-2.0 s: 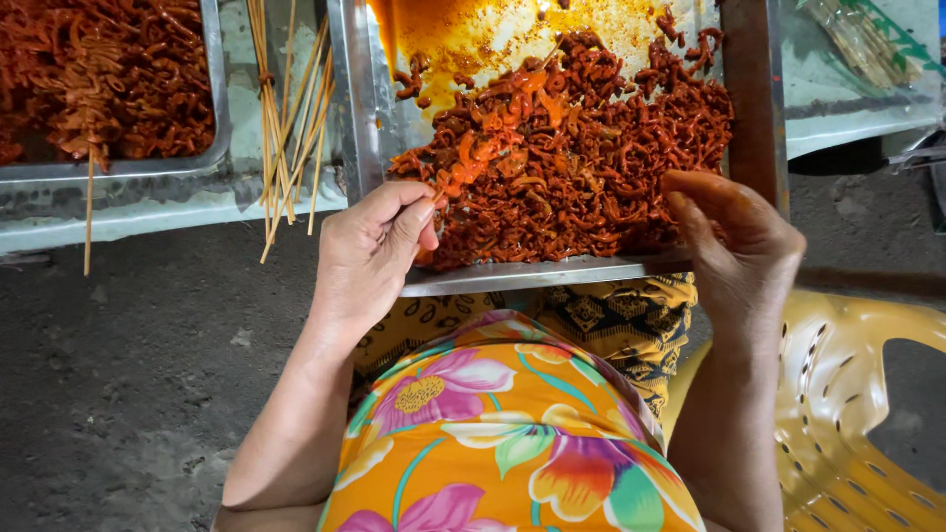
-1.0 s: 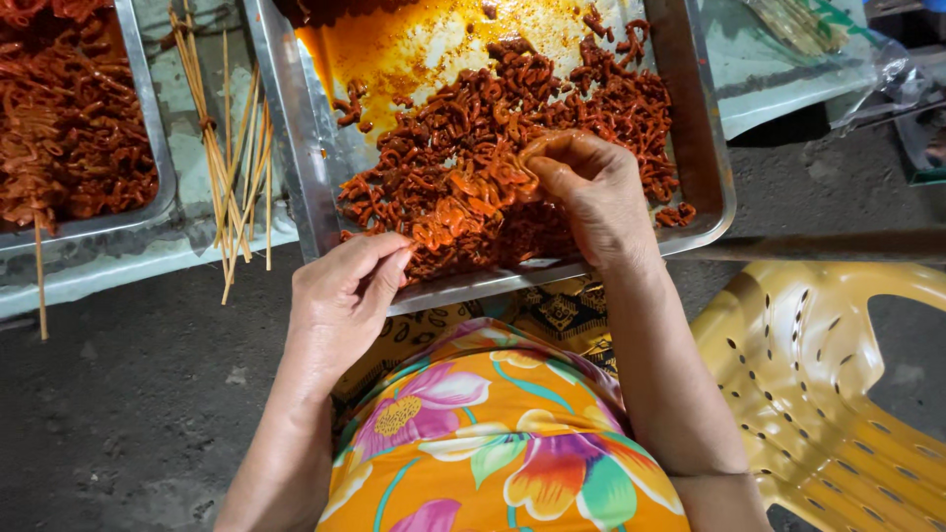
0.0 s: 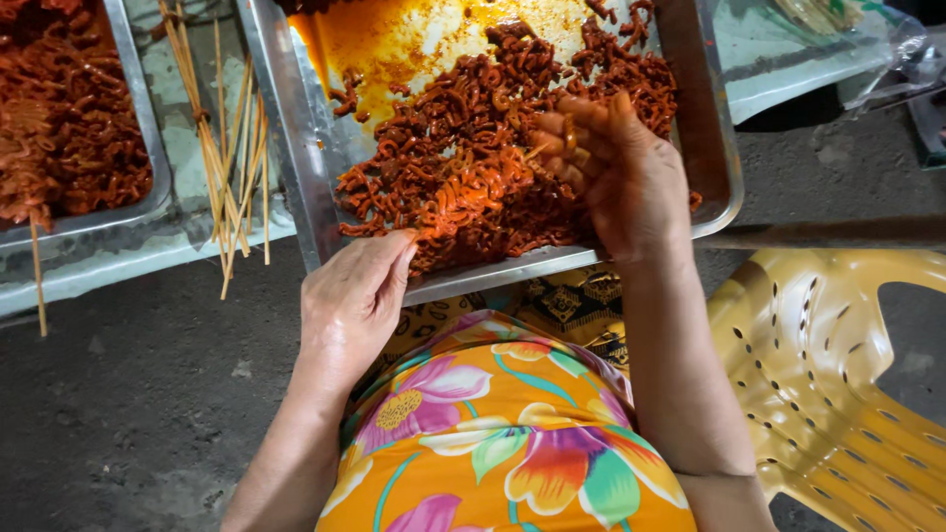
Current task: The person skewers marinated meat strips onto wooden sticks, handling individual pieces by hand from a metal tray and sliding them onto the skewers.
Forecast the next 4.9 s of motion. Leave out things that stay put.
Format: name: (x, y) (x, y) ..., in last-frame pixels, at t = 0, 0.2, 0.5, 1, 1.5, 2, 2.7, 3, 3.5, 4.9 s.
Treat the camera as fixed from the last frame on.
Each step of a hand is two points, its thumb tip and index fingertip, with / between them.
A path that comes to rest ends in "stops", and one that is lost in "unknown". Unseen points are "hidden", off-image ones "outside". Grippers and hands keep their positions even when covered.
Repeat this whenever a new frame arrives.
marinated meat strip: (550, 148) (556, 122) (519, 168) (529, 177) (528, 170) (557, 152) (555, 127) (540, 144) (546, 135) (551, 134)
left hand: (412, 248)/(405, 238) (411, 243)/(403, 233) (409, 242)/(401, 232) (417, 247)/(409, 238) (418, 246)/(411, 234) (425, 250)/(418, 241) (426, 252)/(420, 236) stops
right hand: (619, 106)/(576, 113) (573, 132)/(571, 103) (526, 181)/(524, 151) (541, 178)/(531, 178) (539, 174)/(527, 159) (585, 144)/(592, 95) (573, 152)/(575, 127) (563, 152)/(566, 119) (594, 134)/(572, 128) (578, 146)/(585, 128)

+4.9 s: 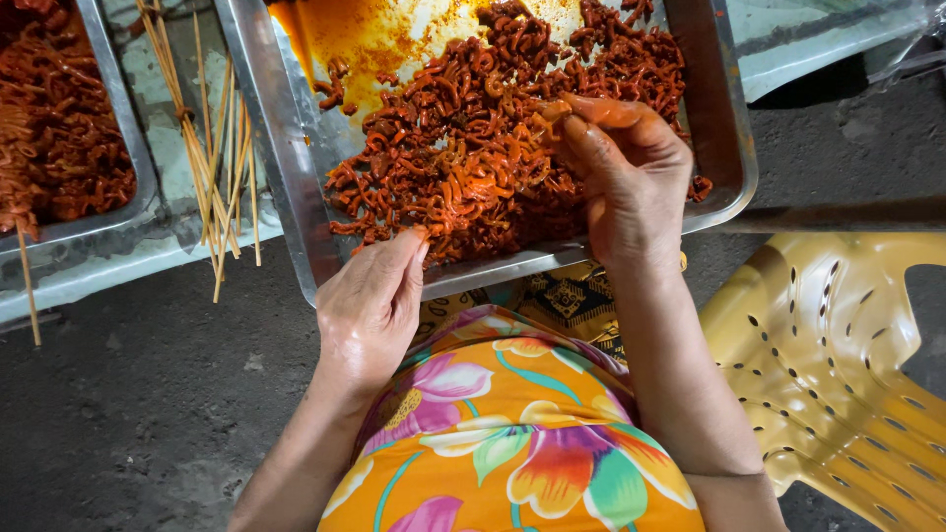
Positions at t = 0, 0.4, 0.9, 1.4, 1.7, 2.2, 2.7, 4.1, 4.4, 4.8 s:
wooden skewer threaded with orange meat: (482, 179) (482, 179) (446, 155) (448, 162) (480, 191) (480, 188) (482, 182) (365, 135) (443, 174) (443, 174)
marinated meat strip: hidden hidden hidden hidden (568, 135) (562, 137) (551, 143) hidden hidden hidden
marinated meat strip: hidden hidden hidden hidden hidden hidden hidden (477, 148) (536, 115) (523, 111)
left hand: (423, 248)/(418, 235) (420, 254)/(415, 231) (394, 230)/(387, 222) (390, 237)/(380, 230) (417, 253)/(410, 244) (417, 253)/(412, 238) (420, 253)/(414, 238) (335, 228)/(326, 215) (378, 240)/(369, 230) (381, 238)/(371, 231)
right hand: (579, 130)/(586, 110) (584, 126)/(588, 112) (574, 147)/(582, 120) (559, 158)/(560, 138) (597, 135)/(589, 126) (598, 128)/(578, 127) (578, 141)/(571, 133) (492, 143)/(492, 126) (567, 103)/(559, 92) (568, 108)/(551, 92)

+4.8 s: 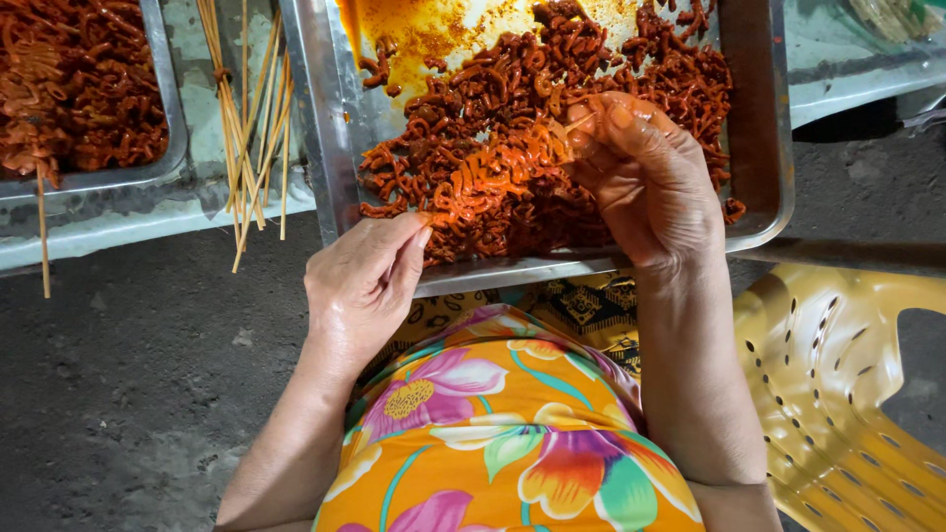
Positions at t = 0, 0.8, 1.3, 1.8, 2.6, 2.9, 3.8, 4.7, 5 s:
wooden skewer threaded with orange meat: (497, 170) (500, 167) (459, 133) (453, 131) (459, 128) (474, 148) (490, 174) stops
marinated meat strip: (582, 117) (562, 134) hidden hidden hidden hidden hidden hidden hidden
marinated meat strip: hidden hidden hidden hidden hidden (555, 133) (574, 113) (565, 121) (556, 128)
left hand: (425, 228)/(418, 220) (427, 230)/(420, 222) (394, 219)/(388, 211) (391, 222)/(382, 214) (395, 221)/(385, 212) (401, 224)/(394, 216) (418, 235)/(411, 225) stops
right hand: (631, 119)/(613, 101) (585, 134)/(589, 118) (575, 208)/(579, 173) (528, 184)/(533, 156) (497, 161)/(503, 151) (581, 127)/(576, 104) (615, 119)/(603, 107) (600, 128)/(598, 113) (586, 128)/(591, 108)

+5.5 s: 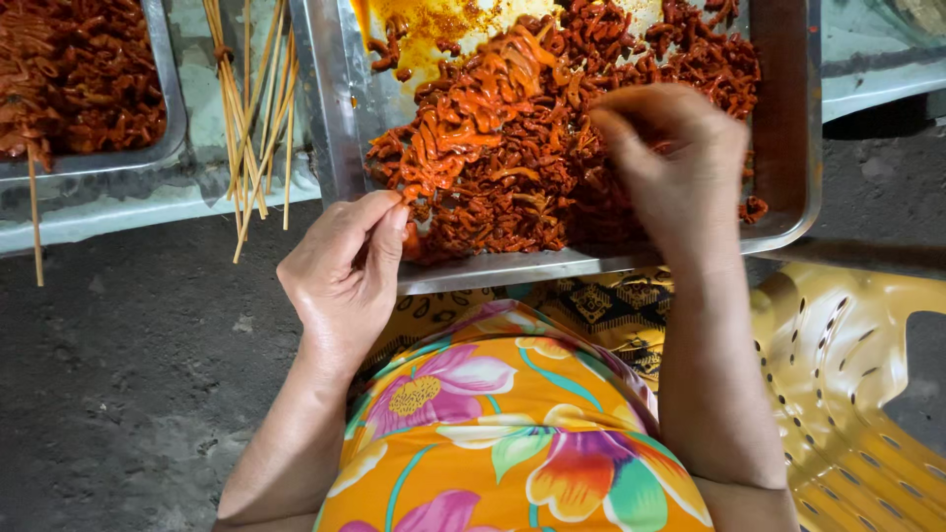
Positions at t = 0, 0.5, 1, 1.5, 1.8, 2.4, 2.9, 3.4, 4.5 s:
wooden skewer threaded with orange meat: (471, 112) (470, 114) (475, 115) (472, 118) (473, 116) (475, 116) (485, 129) (487, 138) (488, 139)
right hand: (595, 114)/(603, 97) (601, 145)/(601, 124) (537, 174)/(538, 156) (636, 135)/(636, 112) (585, 152)/(586, 136) (595, 149)/(603, 137) (633, 116)/(635, 102) (621, 146)/(632, 116) (595, 146)/(602, 134)

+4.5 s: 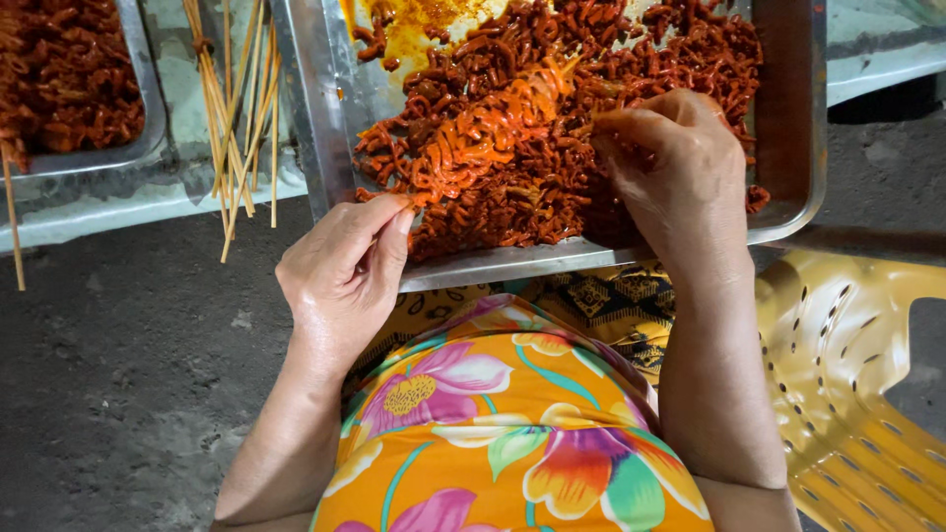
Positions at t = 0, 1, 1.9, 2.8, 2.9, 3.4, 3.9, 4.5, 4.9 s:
wooden skewer threaded with orange meat: (489, 130) (490, 128) (450, 99) (452, 105) stops
left hand: (405, 207)/(397, 202) (408, 209)/(400, 200) (384, 207)/(375, 193) stops
right hand: (599, 138)/(606, 125) (624, 183)/(632, 145) (640, 134)/(637, 104) (621, 200)/(618, 170) (598, 208)/(603, 178) (546, 227)/(547, 211) (668, 147)/(673, 133) (644, 184)/(641, 163) (572, 154)/(575, 136)

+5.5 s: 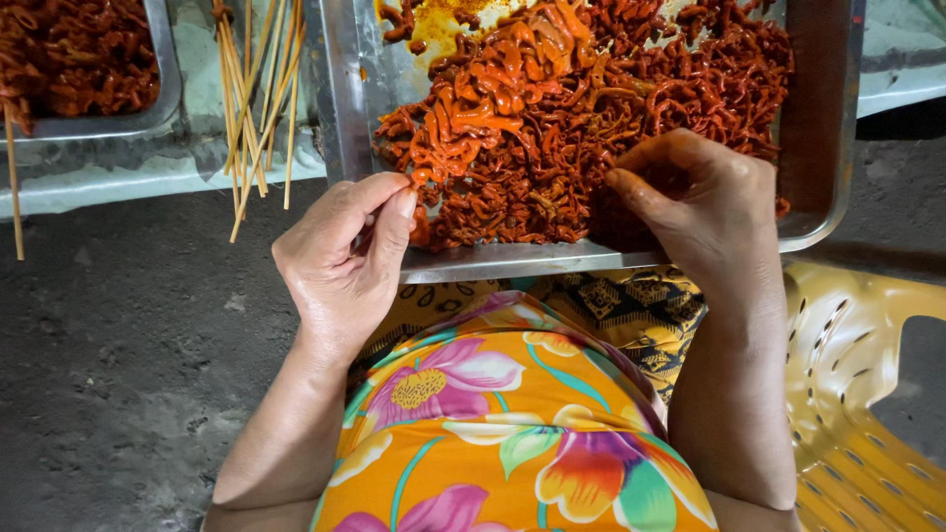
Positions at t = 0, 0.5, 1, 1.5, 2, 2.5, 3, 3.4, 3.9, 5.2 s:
right hand: (619, 174)/(627, 156) (634, 153)/(643, 127) (628, 138)/(621, 114) (640, 106)/(655, 87) (668, 129)/(675, 106) (676, 123)/(689, 110) (609, 156)/(615, 127) (591, 159)/(594, 143) (669, 143)/(671, 119) (653, 127)/(650, 106)

